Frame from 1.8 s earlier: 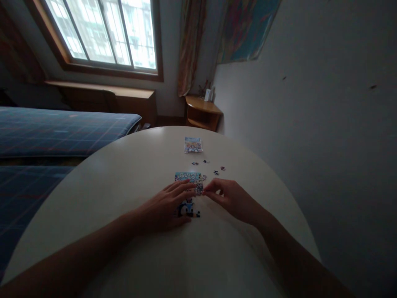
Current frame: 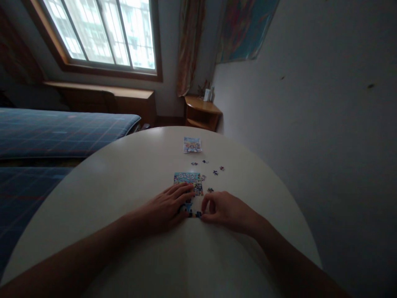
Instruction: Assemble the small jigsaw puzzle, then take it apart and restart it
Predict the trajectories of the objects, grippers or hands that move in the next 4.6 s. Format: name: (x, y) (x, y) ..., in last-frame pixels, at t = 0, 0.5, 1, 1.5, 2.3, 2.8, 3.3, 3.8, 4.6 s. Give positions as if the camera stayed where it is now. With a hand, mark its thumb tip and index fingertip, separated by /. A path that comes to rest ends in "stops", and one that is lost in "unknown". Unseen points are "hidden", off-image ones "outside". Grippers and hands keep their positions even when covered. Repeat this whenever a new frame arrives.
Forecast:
left hand: (186, 212)/(197, 196) (186, 212)/(197, 196) (186, 212)/(196, 196) (186, 211)/(196, 196) (186, 211)/(196, 196) (186, 211)/(196, 196) (187, 212)/(196, 196) (186, 212)/(196, 195) (166, 178)/(168, 170)
right hand: (204, 219)/(204, 213) (203, 220)/(203, 214) (203, 216)/(203, 215) (202, 216)/(201, 217) (202, 213)/(202, 217) (204, 226)/(203, 226) (205, 217)/(200, 220) (224, 176)/(222, 176) (221, 169)/(220, 169)

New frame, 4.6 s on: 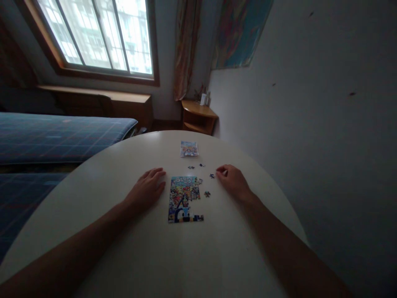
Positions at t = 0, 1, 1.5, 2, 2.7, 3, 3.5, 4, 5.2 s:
dark blue and white jigsaw piece: (202, 166) (200, 168) (198, 175) (196, 186) (191, 198) (192, 209) (193, 211) (193, 212) (196, 212)
left hand: (163, 182)/(165, 174) (164, 182)/(166, 174) (164, 182)/(166, 174) (178, 188)/(181, 185) (184, 197)/(188, 191) (182, 215)/(193, 193) stops
right hand: (218, 172)/(217, 171) (204, 169)/(203, 167) (200, 180)/(196, 175) (195, 184)/(196, 190) (192, 199)/(193, 198) (194, 208)/(195, 210) (195, 209)/(193, 212) (195, 211)/(193, 211) (225, 173)/(223, 172)

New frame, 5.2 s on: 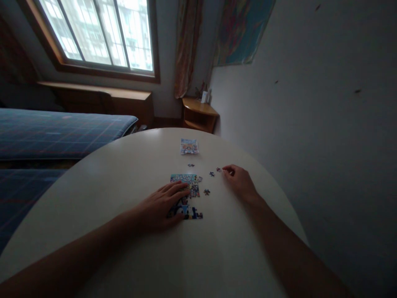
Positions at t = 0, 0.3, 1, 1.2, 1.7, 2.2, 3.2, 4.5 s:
pinkish jigsaw piece: (219, 170) (219, 170) (218, 172) (218, 174) (209, 205) (211, 207) (210, 208) (200, 208)
right hand: (224, 171)/(222, 171) (226, 170)/(223, 168) (218, 171)/(218, 169) (220, 176)/(215, 174) (213, 209)/(206, 208) (213, 212)/(210, 206) (212, 213)/(211, 207) (200, 211)/(199, 211)

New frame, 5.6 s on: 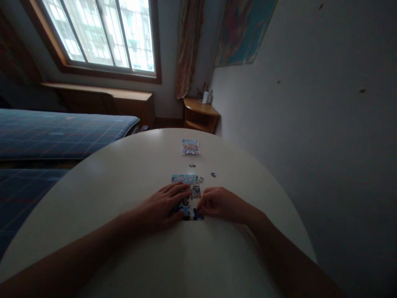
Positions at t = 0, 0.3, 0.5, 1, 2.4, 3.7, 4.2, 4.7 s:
blue jigsaw piece: (213, 175) (213, 175) (213, 175) (213, 175) (217, 192) (217, 198) (218, 199) (211, 203)
right hand: (200, 214)/(198, 213) (200, 214)/(197, 213) (202, 203)/(199, 201) (212, 176)/(214, 173) (216, 196)/(215, 192) (219, 202)/(219, 200) (218, 202)/(219, 198) (212, 208)/(211, 204)

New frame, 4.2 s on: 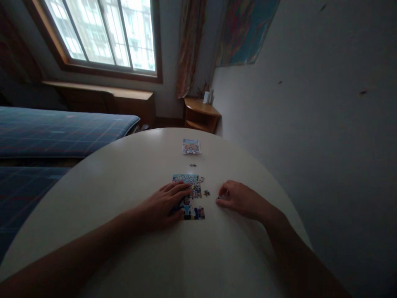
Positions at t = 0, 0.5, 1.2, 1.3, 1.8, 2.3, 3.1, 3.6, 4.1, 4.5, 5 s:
blue jigsaw piece: (218, 199) (211, 202) (192, 203) (192, 203) (193, 206) stops
right hand: (218, 202)/(220, 198) (213, 208)/(212, 204) (195, 204)/(191, 203) (195, 204)/(191, 203) (197, 201)/(194, 201) (222, 175)/(221, 175) (215, 179)/(213, 178) (207, 179)/(202, 177) (207, 180)/(198, 175) stops

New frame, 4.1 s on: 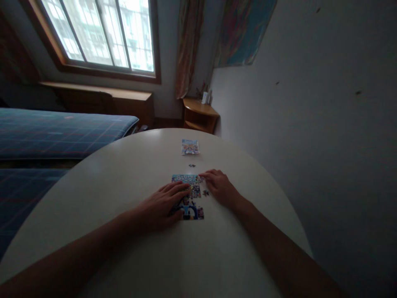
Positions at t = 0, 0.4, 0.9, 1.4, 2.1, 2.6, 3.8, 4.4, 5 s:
multicolored jigsaw piece: (192, 166) (192, 166) (192, 166) (192, 165) (192, 167) (192, 170) (190, 197) hidden hidden
left hand: (180, 211)/(192, 192) (181, 211)/(193, 192) (180, 211)/(192, 192) (181, 211)/(193, 192) (181, 211)/(193, 191) (181, 211)/(192, 191) (181, 212)/(192, 193) (180, 211)/(196, 198) (182, 213)/(196, 199)
right hand: (206, 180)/(197, 175) (207, 180)/(198, 176) (205, 178)/(198, 174) (192, 168)/(193, 165) (192, 169)/(191, 168) (192, 172)/(191, 170) (191, 197)/(190, 198) (204, 184)/(203, 183) (211, 180)/(210, 179)

